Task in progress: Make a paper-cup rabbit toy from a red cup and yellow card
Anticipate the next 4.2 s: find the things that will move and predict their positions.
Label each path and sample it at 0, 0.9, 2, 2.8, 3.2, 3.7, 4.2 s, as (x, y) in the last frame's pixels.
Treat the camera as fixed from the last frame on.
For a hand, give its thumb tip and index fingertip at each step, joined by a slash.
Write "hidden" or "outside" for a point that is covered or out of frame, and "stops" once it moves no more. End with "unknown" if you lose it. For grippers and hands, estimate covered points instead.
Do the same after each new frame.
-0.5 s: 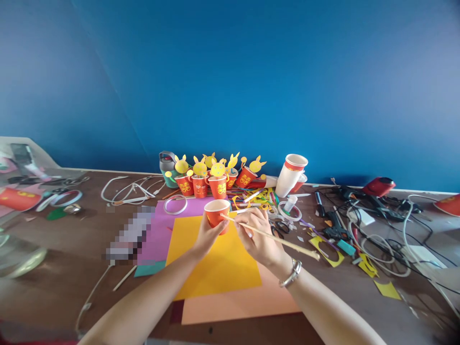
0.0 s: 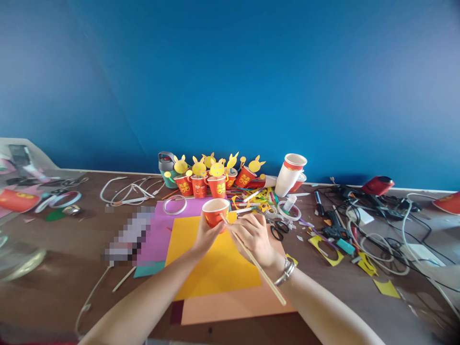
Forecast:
long wooden stick: (249, 255) (247, 243) (248, 241) stops
left hand: (226, 219)/(217, 209) (224, 218)/(216, 205) (227, 223)/(218, 208) (227, 223)/(220, 210) (227, 223)/(221, 214) (226, 221)/(218, 205) (207, 211)/(215, 203)
right hand: (232, 230)/(226, 226) (233, 236)/(234, 246) (234, 236)/(230, 250) (234, 236)/(230, 250) (235, 235)/(230, 249) (236, 232)/(231, 242) (237, 233)/(232, 243)

